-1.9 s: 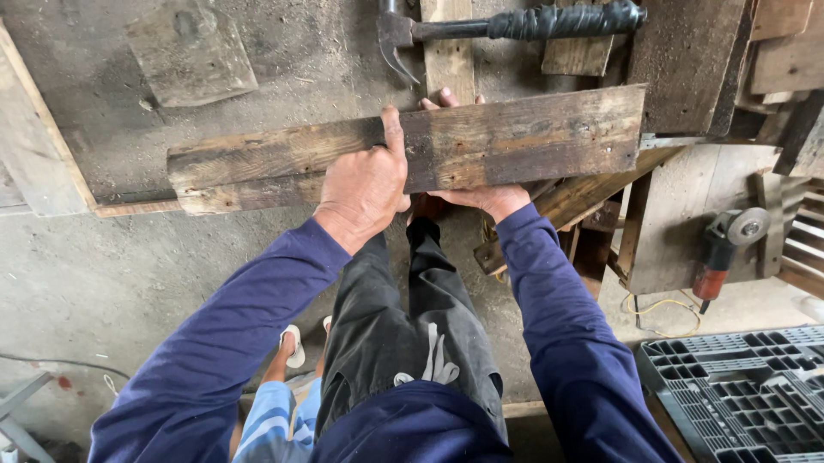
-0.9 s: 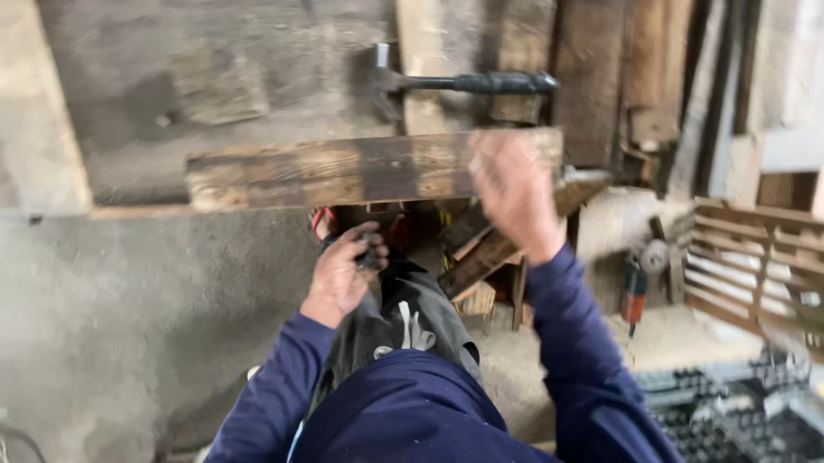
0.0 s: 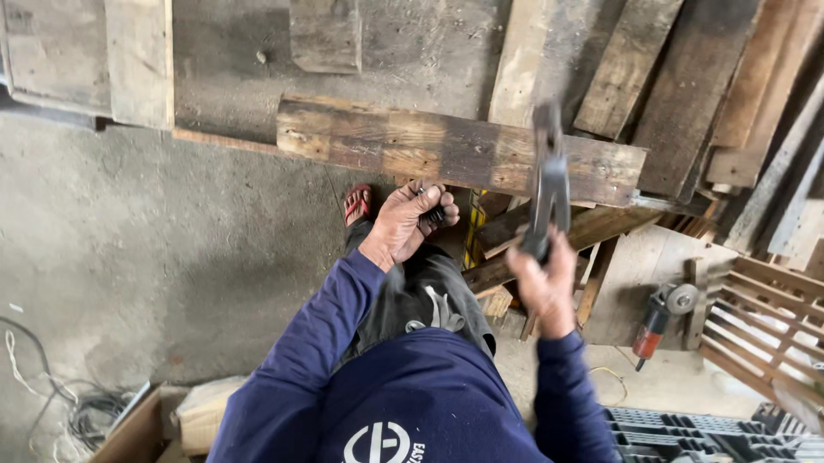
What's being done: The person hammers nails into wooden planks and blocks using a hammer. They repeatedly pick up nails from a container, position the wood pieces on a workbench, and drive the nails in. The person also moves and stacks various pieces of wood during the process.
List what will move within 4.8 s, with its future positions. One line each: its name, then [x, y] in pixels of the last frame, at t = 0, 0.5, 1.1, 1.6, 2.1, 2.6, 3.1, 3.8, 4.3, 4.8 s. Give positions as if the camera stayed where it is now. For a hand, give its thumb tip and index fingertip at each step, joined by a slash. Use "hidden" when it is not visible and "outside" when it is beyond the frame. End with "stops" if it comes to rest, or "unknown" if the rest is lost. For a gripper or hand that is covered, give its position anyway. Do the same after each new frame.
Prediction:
weathered dark-stained wooden plank: [457, 150] [497, 157] [499, 160] [500, 154] [498, 150] [498, 169] [507, 175] [502, 155] stops
claw hammer with black wrapped handle: [548, 193] [515, 262] [512, 255] [527, 258] [530, 261] [505, 292] [549, 271] [501, 261] [516, 260] [514, 257]
handful of dark nails: [433, 208] [502, 156] hidden hidden hidden hidden [482, 136] hidden hidden hidden
left hand: [432, 186]/[436, 188] [520, 165]/[516, 161] [522, 180]/[523, 173] [520, 181]/[523, 174] [517, 178]/[521, 172] [500, 130]/[504, 119] [503, 133]/[497, 117] [505, 104]/[498, 109] [511, 103]/[503, 106] [508, 104]/[507, 98]
right hand: [526, 236]/[531, 228] [484, 288]/[491, 282] [489, 278]/[488, 277] [494, 287]/[493, 283] [493, 282]/[488, 285] [487, 320]/[498, 316] [541, 306]/[566, 290] [479, 285]/[474, 288] [504, 284]/[496, 291] [499, 281]/[490, 287]

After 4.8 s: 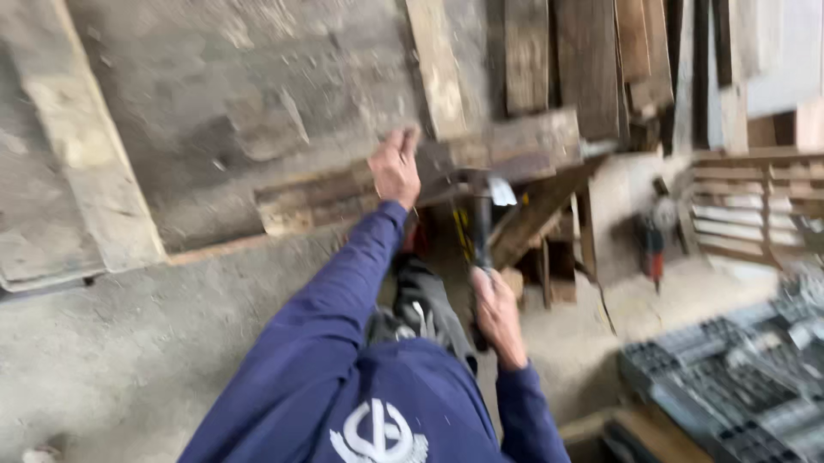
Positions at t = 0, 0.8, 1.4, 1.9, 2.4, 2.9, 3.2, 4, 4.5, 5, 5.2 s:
weathered dark-stained wooden plank: [422, 172] [427, 174] [427, 174] [415, 173] [411, 172] [413, 175] [409, 173] [410, 173] [407, 183] [417, 177] [386, 163]
claw hammer with black wrapped handle: [482, 244] [481, 235] [474, 237] [468, 236] [466, 233] [481, 228] [734, 302] [482, 210] [479, 95] [448, 56] [448, 56]
handful of dark nails: hidden [389, 169] [394, 203] hidden hidden hidden hidden hidden hidden hidden [245, 234]
left hand: [410, 129]/[407, 124] [376, 138]/[383, 139] [387, 174]/[394, 185] [412, 166]/[412, 161] [415, 165]/[414, 157] [383, 129]/[369, 156] [376, 131]/[366, 143] [373, 127]/[359, 137] [279, 243]/[289, 239] [271, 230]/[279, 231] [257, 221]/[262, 230]
right hand: [480, 271]/[475, 279] [472, 265]/[471, 273] [470, 259]/[467, 272] [464, 263]/[464, 273] [469, 259]/[470, 260] [482, 248]/[476, 255] [598, 275]/[569, 243] [477, 249]/[473, 253] [487, 149]/[507, 144] [439, 196]/[438, 190] [353, 257]/[349, 240]

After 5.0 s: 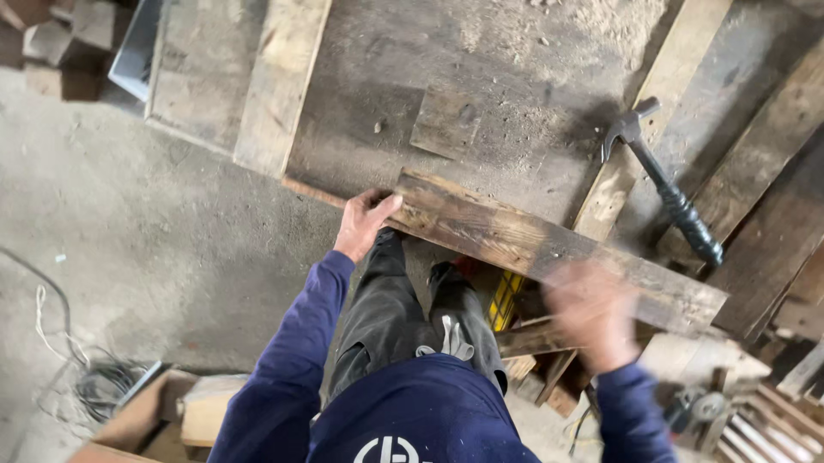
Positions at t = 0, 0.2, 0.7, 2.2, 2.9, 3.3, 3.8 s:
weathered dark-stained wooden plank: [554, 252] [545, 224] [519, 170] [532, 209] [530, 202] [536, 209] [572, 234]
square grey wooden block with a knot: [447, 122] [447, 122] [422, 124] hidden hidden hidden hidden
handful of dark nails: hidden [377, 185] [378, 149] hidden hidden [346, 183] [393, 180]
left hand: [397, 196]/[396, 199] [396, 183]/[390, 190] [397, 140]/[389, 153] [376, 200]/[390, 134] [367, 173]/[364, 174] [363, 175]/[364, 177] [391, 159]/[402, 156]
right hand: [557, 280]/[558, 273] [438, 266]/[443, 249] [428, 145]/[458, 118] [408, 210]/[412, 194] [404, 206]/[419, 187] [408, 216]/[415, 184] [461, 277]/[466, 256]

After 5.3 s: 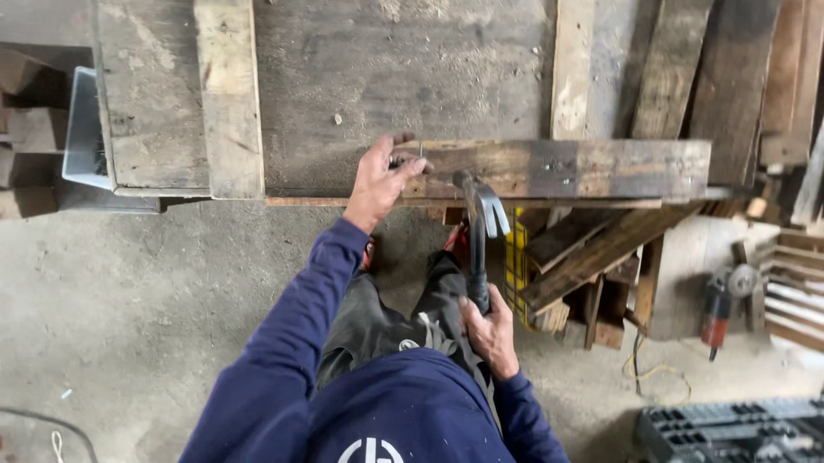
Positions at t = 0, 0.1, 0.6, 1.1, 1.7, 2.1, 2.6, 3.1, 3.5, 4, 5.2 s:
claw hammer with black wrapped handle: [478, 251] [473, 246] [472, 235] [472, 224] [487, 222] [458, 218] [459, 223] [453, 221] [464, 231] [460, 227] [475, 234]
handful of dark nails: [398, 162] hidden hidden hidden hidden hidden hidden [379, 137] [366, 175] [381, 184] [403, 172]
left hand: [419, 157]/[416, 147] [431, 157]/[429, 148] [437, 155]/[436, 148] [432, 145]/[432, 137] [389, 133]/[371, 130] [382, 132]/[371, 127] [378, 130]/[372, 139] [381, 131]/[375, 141] [353, 163]/[359, 159] [376, 166]/[382, 166] [416, 171]/[414, 169]
right hand: [463, 298]/[469, 296] [458, 292]/[462, 292] [463, 281]/[467, 277] [472, 280]/[471, 274] [498, 262]/[495, 266] [489, 258]/[489, 262] [475, 259]/[478, 261] [463, 258]/[464, 265] [464, 264]/[467, 269] [454, 263]/[459, 269] [477, 250]/[468, 263]

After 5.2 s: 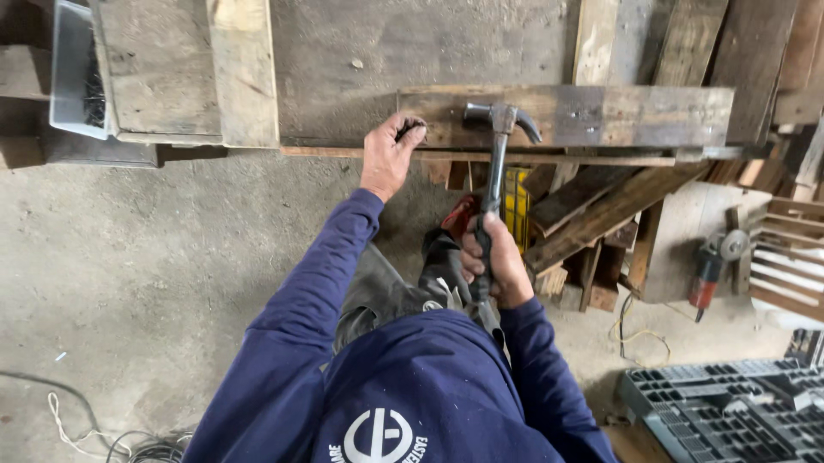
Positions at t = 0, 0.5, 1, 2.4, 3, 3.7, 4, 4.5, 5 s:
weathered dark-stained wooden plank: [564, 117] [564, 111] [558, 117] [558, 132] [553, 126] [583, 98] [557, 146] [547, 173] [488, 297]
claw hammer with black wrapped handle: [492, 199] [474, 204] [482, 201] [461, 217] [463, 191] [452, 21] stops
orange-brown wooden spacer block: hidden hidden hidden hidden hidden hidden hidden [557, 134] [523, 284]
left hand: [422, 128]/[420, 125] [420, 125]/[418, 118] [406, 123]/[408, 115] [406, 155]/[396, 78] [406, 158]/[386, 76] [371, 210]/[370, 208] [389, 198]/[386, 196] [429, 188]/[420, 191] [357, 254]/[361, 241]
right hand: [484, 215]/[473, 228] [461, 234]/[469, 240] [467, 247]/[468, 246] [461, 251]/[459, 255] [446, 225]/[451, 228] [451, 42]/outside [514, 131]/[561, 97] [537, 179]/[570, 124] [478, 320]/[503, 289]

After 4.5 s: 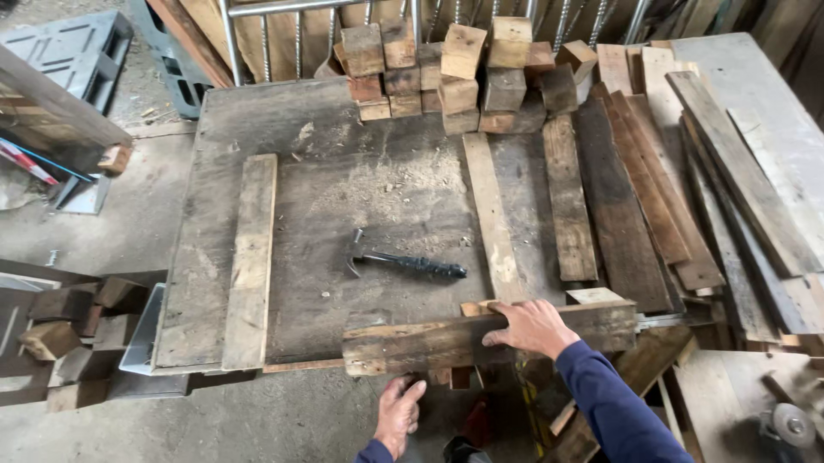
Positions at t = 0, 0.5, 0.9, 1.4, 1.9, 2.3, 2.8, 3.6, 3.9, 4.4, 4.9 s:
weathered dark-stained wooden plank: [489, 338] outside outside [663, 446] [695, 419] hidden hidden hidden hidden hidden hidden
claw hammer with black wrapped handle: [404, 262] [404, 262] [404, 262] [404, 262] [404, 262] [404, 262] [385, 267] [347, 148] stops
orange-brown wooden spacer block: [478, 310] [515, 442] [606, 462] outside [715, 437] hidden hidden hidden hidden hidden hidden
dusty grey wooden cube: [362, 48] [362, 48] [362, 48] [362, 48] [362, 48] [362, 48] [362, 48] [362, 48] [362, 48] [349, 72] [349, 197]
brown wooden cube with dark stain: [398, 42] [398, 42] [398, 42] [398, 42] [398, 42] [398, 42] [398, 42] [398, 42] [398, 42] [383, 72] [384, 193]
golden tan wooden cube: [462, 50] [462, 50] [462, 50] [462, 50] [462, 50] [462, 50] [462, 50] [462, 50] [442, 78] [411, 71] [413, 193]
left hand: [420, 385]/[414, 391] outside/[378, 462] [564, 391]/[558, 392] [581, 382]/[579, 377] [583, 385]/[581, 382] [537, 344]/[535, 343] [338, 287]/[345, 292] [335, 212]/[332, 218] [345, 110]/[313, 75] [358, 126]/[335, 95] [354, 248]/[340, 219]
right hand: [486, 346]/[495, 303] outside/[509, 460] outside outside [623, 402]/[636, 390] [537, 335]/[535, 322] [413, 297]/[412, 296] [446, 126]/[457, 91] [452, 107]/[459, 60] [431, 102]/[417, 69] [436, 242]/[427, 205]

